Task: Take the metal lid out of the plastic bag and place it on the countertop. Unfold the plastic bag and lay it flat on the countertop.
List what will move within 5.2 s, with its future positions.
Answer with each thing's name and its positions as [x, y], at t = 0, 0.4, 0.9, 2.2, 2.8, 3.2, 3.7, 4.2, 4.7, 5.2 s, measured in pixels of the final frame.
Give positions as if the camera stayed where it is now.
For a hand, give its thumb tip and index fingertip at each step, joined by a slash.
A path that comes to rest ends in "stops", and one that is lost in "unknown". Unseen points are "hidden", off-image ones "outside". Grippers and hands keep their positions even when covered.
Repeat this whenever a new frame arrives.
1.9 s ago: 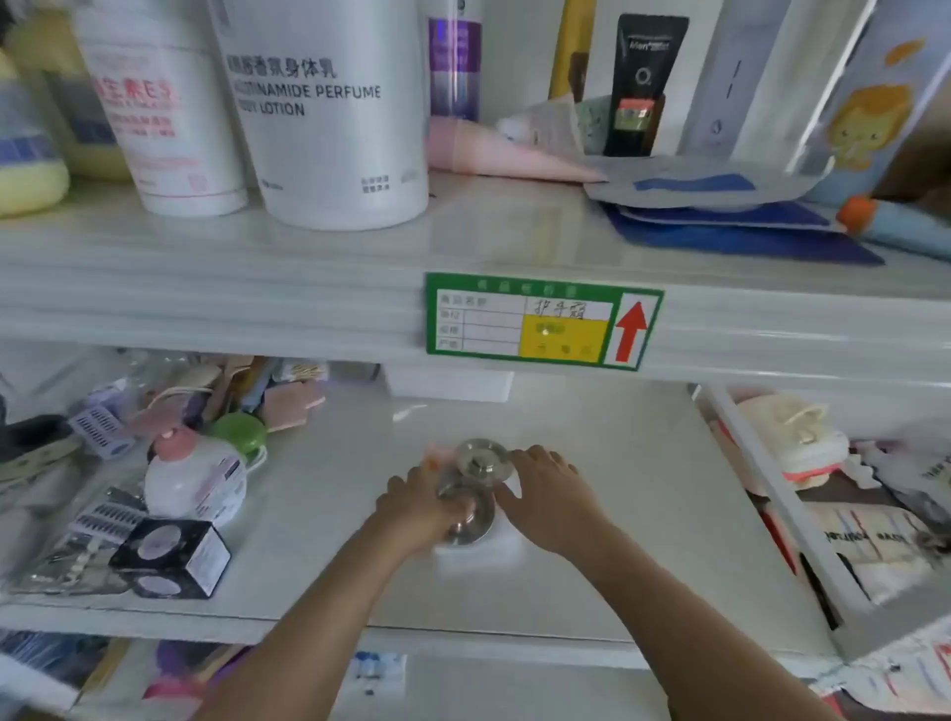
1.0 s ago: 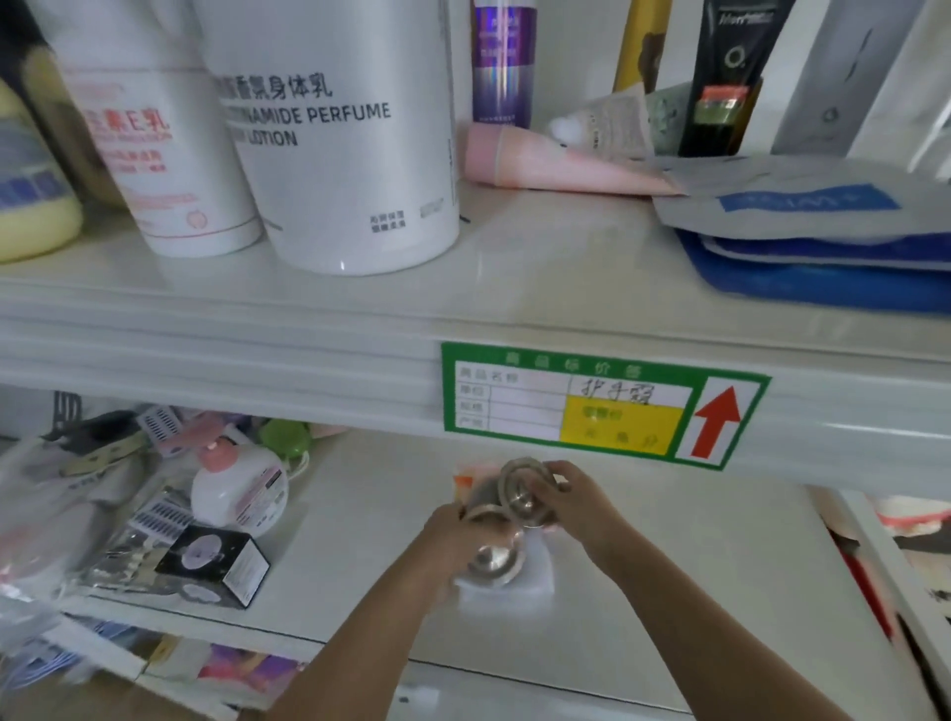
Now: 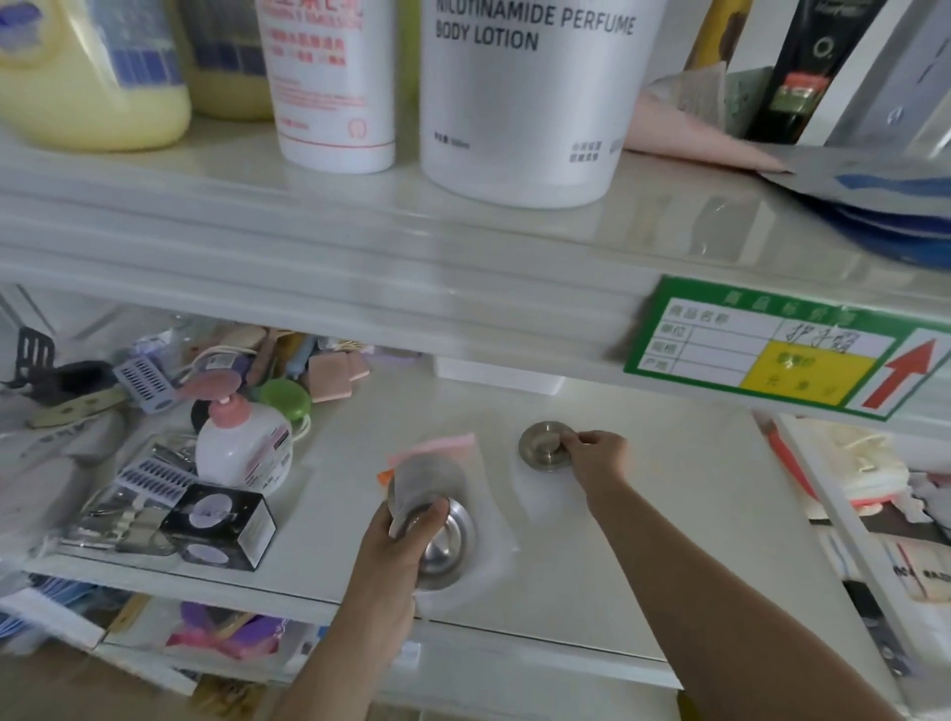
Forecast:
medium metal strainer lid: [438, 541] [439, 535] [450, 540] hidden [545, 505] stops
large metal strainer lid: [428, 489] [429, 480] [449, 483] [435, 490] [545, 458] [532, 575] [557, 580] stops
clear bag with pink trim: [453, 513] [454, 501] [462, 504] [465, 513] [444, 519] [431, 515] [503, 533] [554, 506] [629, 454] [639, 466]
clear bag with orange trim: [388, 480] [385, 476] [401, 479] [391, 479] [389, 499] [379, 482] [478, 520] [481, 539] [464, 546] [485, 555]
left hand: [450, 507]/[445, 492] [448, 498]/[446, 488] [436, 485]/[462, 494] [435, 492]/[450, 483] [455, 545]/[421, 494] [437, 530]/[396, 466] [497, 553]/[464, 480] [448, 483]/[472, 497] [464, 520]/[375, 473] [484, 527]/[439, 496]
right hand: [562, 433]/[562, 443] [558, 429]/[548, 433] [480, 524]/[498, 545] [488, 460]/[492, 490] [568, 451]/[570, 472] [550, 565]/[557, 569] [529, 476]/[525, 512] [588, 462]/[574, 471] [649, 423]/[648, 422] [580, 433]/[578, 462]

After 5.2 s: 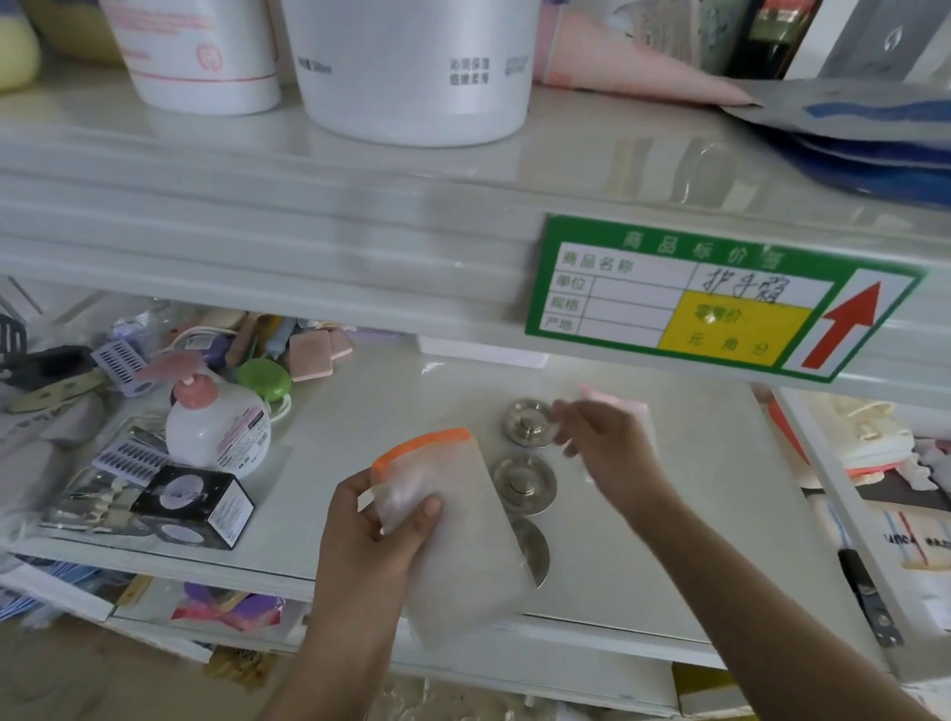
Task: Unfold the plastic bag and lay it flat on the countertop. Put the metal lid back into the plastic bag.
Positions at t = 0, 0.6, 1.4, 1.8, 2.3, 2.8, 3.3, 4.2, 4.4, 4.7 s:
clear bag with orange trim: [453, 532] [515, 528] [715, 456] [713, 456] [713, 448] stops
clear bag with yellow trim: hidden hidden [486, 537] [505, 546] [561, 555] [636, 568] [608, 555] stops
clear bag with yellow trim: hidden hidden [491, 533] [509, 541] [567, 551] [662, 568] [721, 586] [730, 596] stops
left hand: [447, 504]/[405, 473] [510, 513]/[451, 448] [474, 512]/[477, 488] [489, 522]/[495, 493] [539, 522]/[545, 483] [593, 537]/[628, 505] [609, 579]/[601, 505] [650, 468]/[630, 425] [654, 543]/[625, 499] [670, 549]/[630, 507]
right hand: [556, 406]/[555, 436] [537, 470]/[537, 471] [719, 426]/[711, 428] [732, 426]/[731, 427] [605, 491]/[568, 525] [725, 526]/[694, 526] [753, 570]/[785, 539] [718, 461]/[724, 438] [764, 526]/[780, 516] [739, 503]/[741, 478]

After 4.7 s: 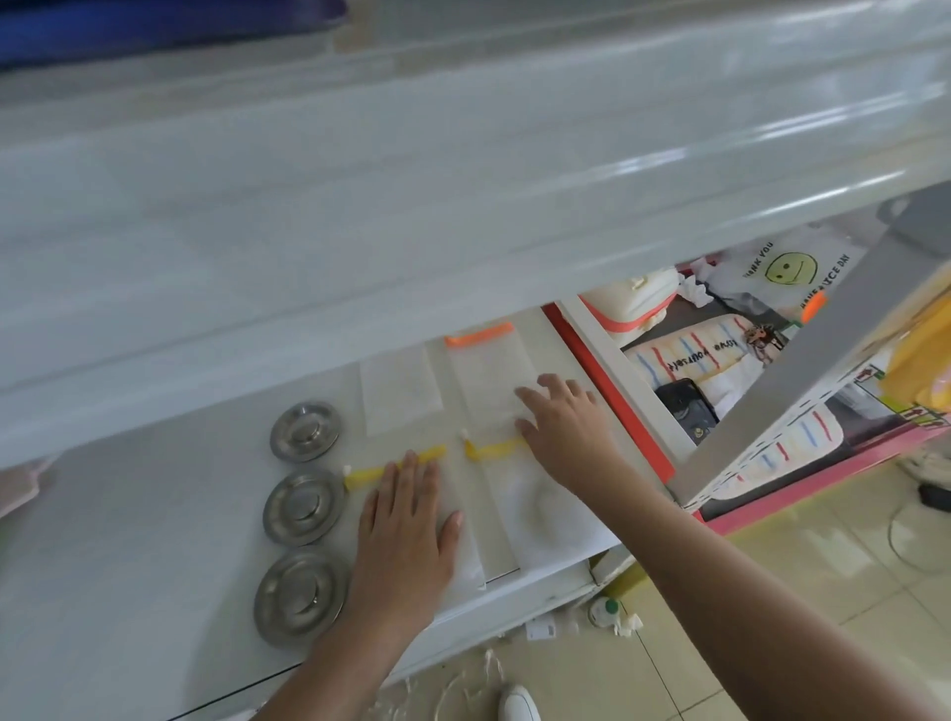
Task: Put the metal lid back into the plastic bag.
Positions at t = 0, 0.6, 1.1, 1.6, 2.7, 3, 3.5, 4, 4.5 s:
small metal strainer lid: [306, 431] [306, 431] [306, 431] [306, 431] [263, 409] [256, 411] [241, 417] stops
medium metal strainer lid: [303, 507] [303, 507] [303, 507] [303, 507] [262, 483] [257, 484] [275, 477] [260, 494] [257, 495]
large metal strainer lid: [300, 598] [300, 598] [300, 598] [300, 598] [310, 550] [306, 553] [304, 572] [293, 580] [286, 579]
clear bag with yellow trim: [416, 532] [424, 525] [428, 517] [421, 515] stops
clear bag with yellow trim: [535, 505] [540, 501] [535, 485] [524, 464] [471, 484] stops
left hand: [454, 502]/[430, 467] [459, 503]/[437, 453] [460, 498]/[439, 458] [355, 526]/[339, 477] [342, 521]/[303, 477] [331, 517]/[304, 474] [316, 582]/[312, 541] [305, 590]/[302, 551] [301, 593]/[301, 558]
right hand: [518, 415]/[519, 387] [504, 416]/[511, 394] [520, 419]/[519, 416] [507, 404]/[514, 380] [273, 439]/[276, 418] [271, 440]/[274, 425] [303, 511]/[304, 495] [279, 524]/[289, 509] [364, 555]/[367, 524]

